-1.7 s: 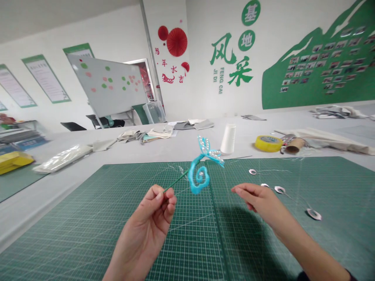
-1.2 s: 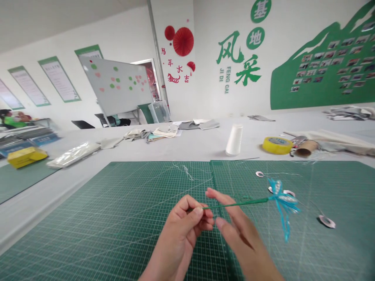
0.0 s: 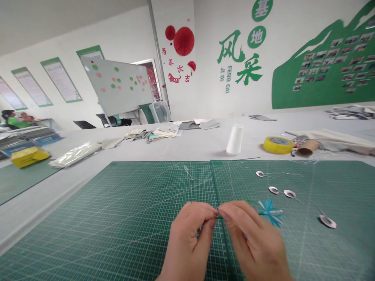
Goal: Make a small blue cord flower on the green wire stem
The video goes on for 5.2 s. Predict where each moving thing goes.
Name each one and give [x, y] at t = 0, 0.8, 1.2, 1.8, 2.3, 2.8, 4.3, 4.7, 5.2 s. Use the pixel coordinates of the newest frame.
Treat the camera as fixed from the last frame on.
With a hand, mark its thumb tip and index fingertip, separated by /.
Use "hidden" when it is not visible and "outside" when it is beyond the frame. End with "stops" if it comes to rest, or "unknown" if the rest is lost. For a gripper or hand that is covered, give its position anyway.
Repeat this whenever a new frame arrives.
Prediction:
blue cord flower on green wire stem: [262, 212] [264, 207] [263, 209] [264, 215] [269, 220] [211, 178] [212, 181] [200, 164] [203, 164]
left hand: [213, 217]/[224, 223] [216, 221]/[217, 239] [211, 221]/[217, 235] [209, 221]/[217, 232] [214, 223]/[218, 236] [181, 198]/[187, 202] [177, 192]/[177, 204] [168, 188]/[168, 194] [171, 191]/[170, 198]
right hand: [227, 217]/[216, 211] [229, 216]/[218, 208] [225, 214]/[216, 208] [224, 216]/[214, 210] [224, 220]/[215, 213] [235, 205]/[230, 206] [296, 257]/[239, 224] [235, 208]/[240, 222] [268, 189]/[260, 169]

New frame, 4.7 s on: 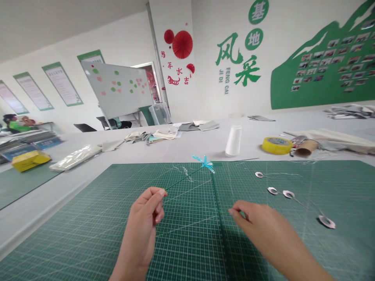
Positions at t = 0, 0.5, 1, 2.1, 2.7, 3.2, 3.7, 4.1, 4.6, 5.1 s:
blue cord flower on green wire stem: [198, 165] [201, 166] [223, 180] [232, 183] [222, 195] [277, 252] [270, 217] [272, 216] [256, 210] [244, 205]
thin green thread: hidden hidden hidden hidden [265, 245] [271, 245] [278, 246] [280, 247] [274, 240] [267, 223]
left hand: [166, 190]/[166, 196] [169, 193]/[168, 200] [185, 199]/[185, 207] [186, 198]/[185, 208] [182, 200]/[182, 214] [200, 218]/[194, 235] [208, 213]/[204, 227] [210, 214]/[208, 228] [204, 213]/[204, 229] [199, 212]/[206, 225]
right hand: [233, 209]/[238, 223] [265, 190]/[257, 170] [246, 190]/[246, 205] [242, 226]/[235, 212] [249, 207]/[247, 208] [249, 196]/[251, 199] [210, 217]/[209, 219] [214, 213]/[217, 222] [208, 222]/[209, 235] [224, 230]/[215, 230]

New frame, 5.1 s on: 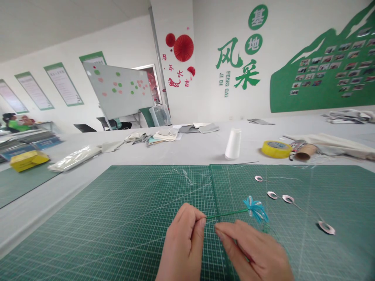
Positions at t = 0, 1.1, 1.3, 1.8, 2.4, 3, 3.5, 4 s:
blue cord flower on green wire stem: [244, 211] [236, 264] [288, 257] [272, 224] [259, 219] [279, 225] [269, 223] [265, 222]
thin green thread: [267, 229] hidden hidden [279, 259] hidden hidden hidden [301, 272]
left hand: [199, 217]/[206, 231] [205, 229]/[206, 244] [199, 219]/[202, 236] [204, 215]/[205, 229] [204, 220]/[212, 233] [202, 235]/[208, 233] [214, 230]/[213, 246] [208, 228]/[208, 245]
right hand: [223, 236]/[215, 236] [247, 203]/[244, 206] [233, 212]/[236, 225] [207, 228]/[202, 207] [224, 234]/[212, 221] [238, 223]/[227, 210] [232, 233]/[220, 219] [233, 231]/[218, 221]

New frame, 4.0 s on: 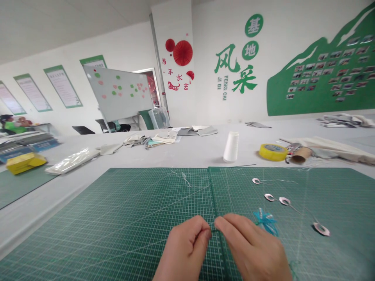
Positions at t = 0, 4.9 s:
blue cord flower on green wire stem: [261, 222] [236, 199]
thin green thread: [293, 269] [241, 230]
left hand: [206, 229]/[207, 246] [185, 211]/[187, 224]

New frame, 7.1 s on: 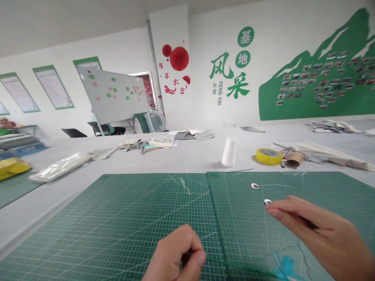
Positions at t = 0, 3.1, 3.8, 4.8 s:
blue cord flower on green wire stem: [278, 274] [251, 253] [251, 221] [260, 235]
left hand: [201, 250]/[194, 266] [198, 238]/[196, 257] [193, 229]/[188, 244] [198, 236]/[201, 252]

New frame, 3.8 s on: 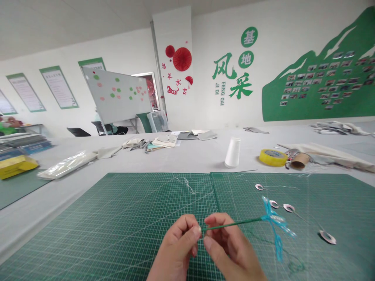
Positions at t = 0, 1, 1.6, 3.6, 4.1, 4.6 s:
blue cord flower on green wire stem: [258, 219] [267, 233] [236, 215] [284, 273] [229, 199] [250, 211]
thin green thread: [290, 261] hidden hidden [258, 229] [293, 267] [293, 267]
left hand: [201, 226]/[195, 240] [205, 234]/[209, 248] [196, 225]/[199, 241] [210, 238]/[204, 246] [191, 212]/[187, 221] [203, 221]/[199, 231]
right hand: [206, 238]/[202, 228] [225, 239]/[214, 232] [228, 237]/[218, 230] [265, 215]/[265, 228] unknown

